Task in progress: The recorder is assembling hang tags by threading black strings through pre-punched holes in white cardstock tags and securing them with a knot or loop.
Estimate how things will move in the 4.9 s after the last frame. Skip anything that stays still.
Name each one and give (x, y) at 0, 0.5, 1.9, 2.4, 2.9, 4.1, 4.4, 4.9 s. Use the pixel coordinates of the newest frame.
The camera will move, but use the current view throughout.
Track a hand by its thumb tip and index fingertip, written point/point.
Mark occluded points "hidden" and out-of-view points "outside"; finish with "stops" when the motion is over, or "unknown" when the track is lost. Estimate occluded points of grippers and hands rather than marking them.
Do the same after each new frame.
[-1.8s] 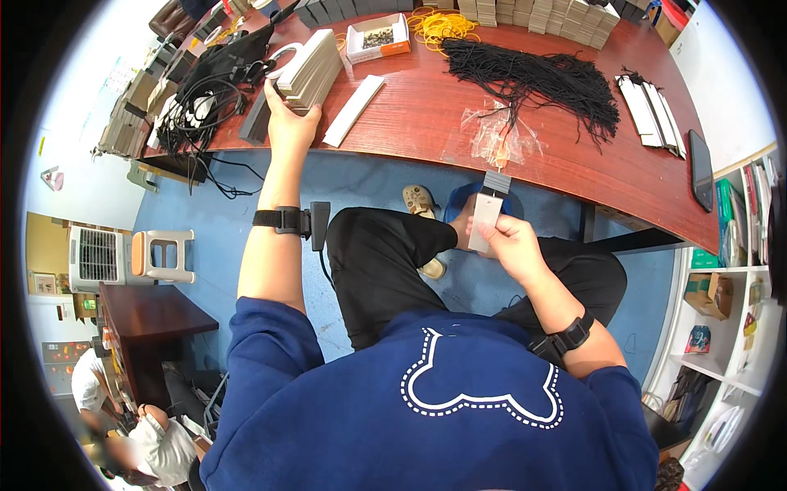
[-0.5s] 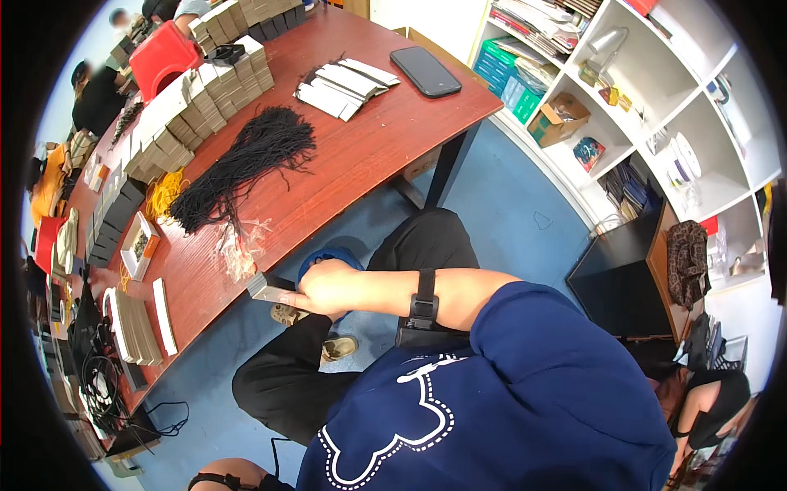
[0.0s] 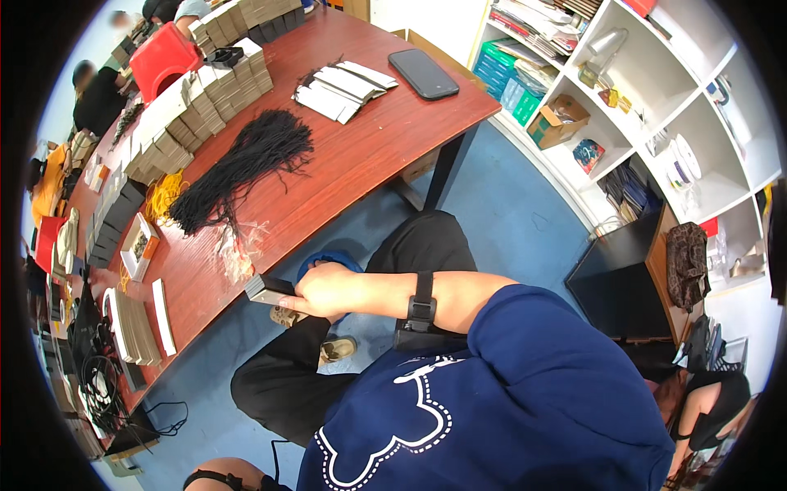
right hand: (285, 305)/(320, 303) (394, 75)/(400, 61) (406, 66)/(431, 54) (411, 66)/(433, 57) (407, 78)/(424, 56) (413, 78)/(430, 52) (409, 78)/(416, 57) (380, 89)/(386, 74)

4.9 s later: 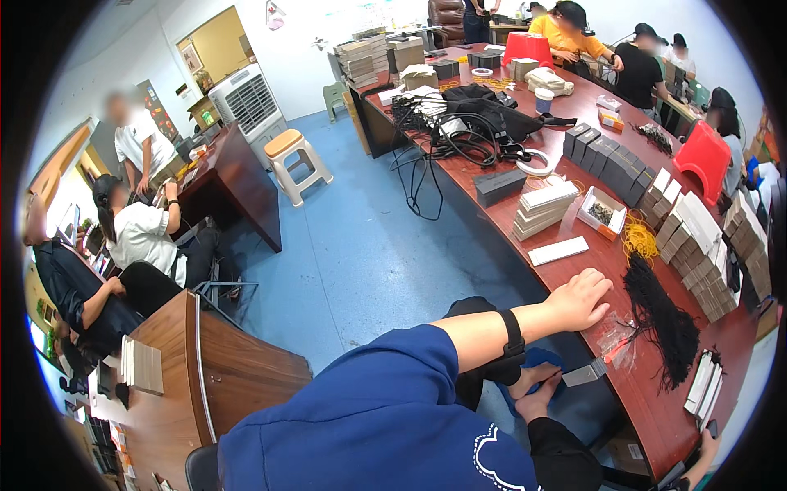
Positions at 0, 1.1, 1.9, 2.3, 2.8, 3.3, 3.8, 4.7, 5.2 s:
single black string: hidden hidden hidden hidden (639, 324) (649, 322) (670, 301) (605, 402) (580, 399)
left hand: (603, 309)/(608, 289) (591, 295)/(599, 278) (575, 295)/(585, 286) (610, 325)/(618, 317) (639, 314)/(638, 313) (651, 317)/(654, 313) (663, 282)/(669, 274) (547, 349)/(554, 354) (542, 387)/(574, 370)
right hand: (697, 411)/(707, 409) (715, 441)/(710, 448) (684, 439)/(696, 433) (656, 389)/(653, 390) (651, 389)/(650, 390) (650, 326)/(663, 308) (675, 323)/(672, 321) (661, 447)/(641, 458) (607, 427)/(586, 432)

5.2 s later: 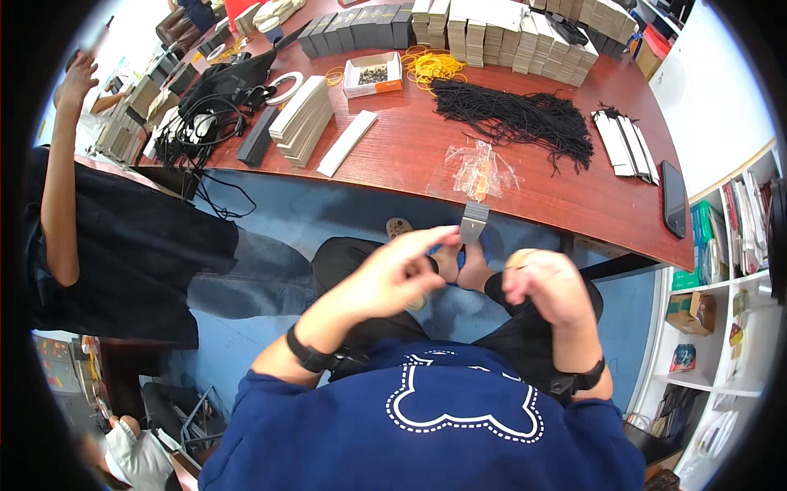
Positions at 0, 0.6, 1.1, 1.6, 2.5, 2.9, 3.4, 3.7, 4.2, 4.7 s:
small white and orange box of metal pins: (373, 75) (373, 75) (373, 75) (373, 75) (373, 75) (373, 75) (379, 76) (377, 69) (383, 11) (398, 12)
single black string: (482, 260) (582, 232) (476, 270) (473, 267) (475, 276) (518, 263) (576, 216) (576, 210) stops
left hand: (435, 277)/(452, 236) (402, 249)/(408, 247) (434, 256)/(443, 250) (458, 267)/(471, 242) (466, 274)/(479, 265) (432, 171)/(438, 153) (365, 90)/(363, 80) (362, 86)/(366, 83) (361, 34)/(367, 29) (375, 37)/(381, 32)
right hand: (540, 265)/(523, 284) (610, 232)/(598, 248) (527, 256)/(504, 273) (511, 255)/(497, 288) (487, 254)/(464, 256) (522, 247)/(519, 249) (583, 184)/(581, 190) stops

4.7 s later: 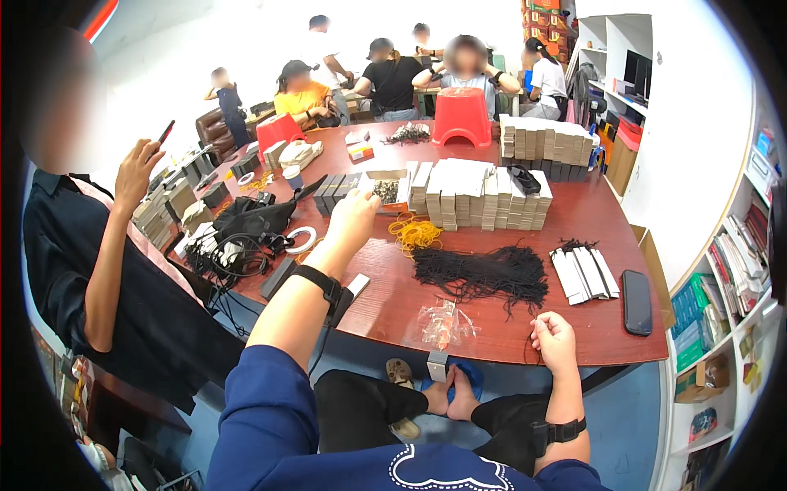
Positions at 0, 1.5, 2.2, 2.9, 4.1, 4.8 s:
small white and orange box of metal pins: (385, 191) (314, 216) (306, 237) (357, 238) (390, 279) (397, 291)
left hand: (368, 213)/(373, 209) (305, 245)/(309, 237) (292, 263)/(294, 259) (339, 259)/(343, 253) (373, 306)/(379, 297) (380, 314)/(386, 306)

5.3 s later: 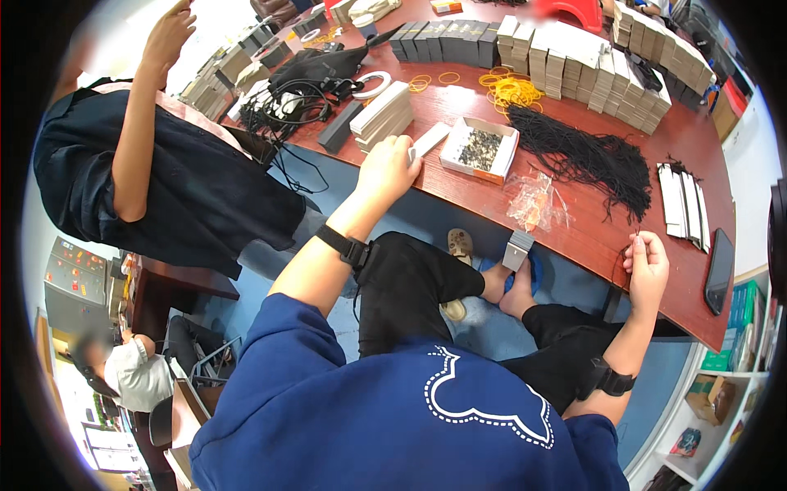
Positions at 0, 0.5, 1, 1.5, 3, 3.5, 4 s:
small white and orange box of metal pins: (480, 150) (484, 152) (483, 156) (487, 151) (479, 131) (478, 129) (429, 58)
left hand: (419, 160)/(408, 148) (455, 153)/(467, 138) (471, 174)/(494, 145) (473, 166)/(491, 145) (471, 122)/(475, 119) (465, 148)/(462, 135) (404, 80)/(404, 74)

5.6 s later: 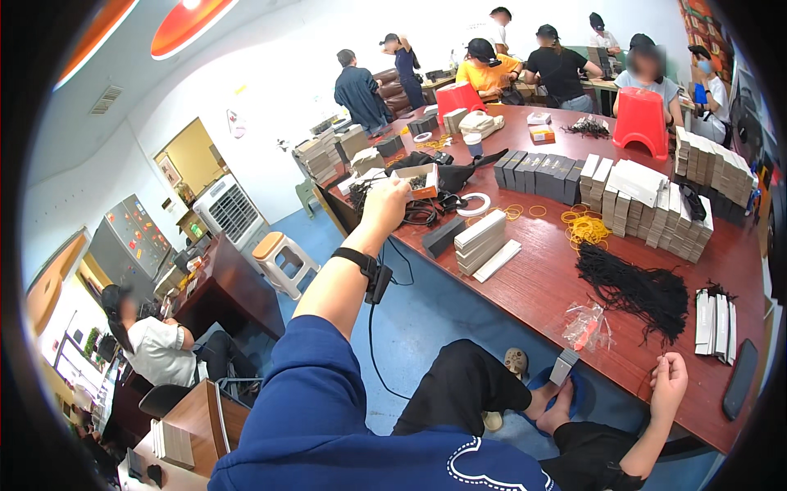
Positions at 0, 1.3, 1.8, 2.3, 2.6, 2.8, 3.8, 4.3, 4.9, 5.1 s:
small white and orange box of metal pins: (416, 184) (542, 279) (541, 279) (541, 279) (541, 279) (542, 279) (543, 280) (570, 201) (566, 185) (563, 185)
left hand: (405, 197)/(405, 192) (527, 298)/(531, 289) stops

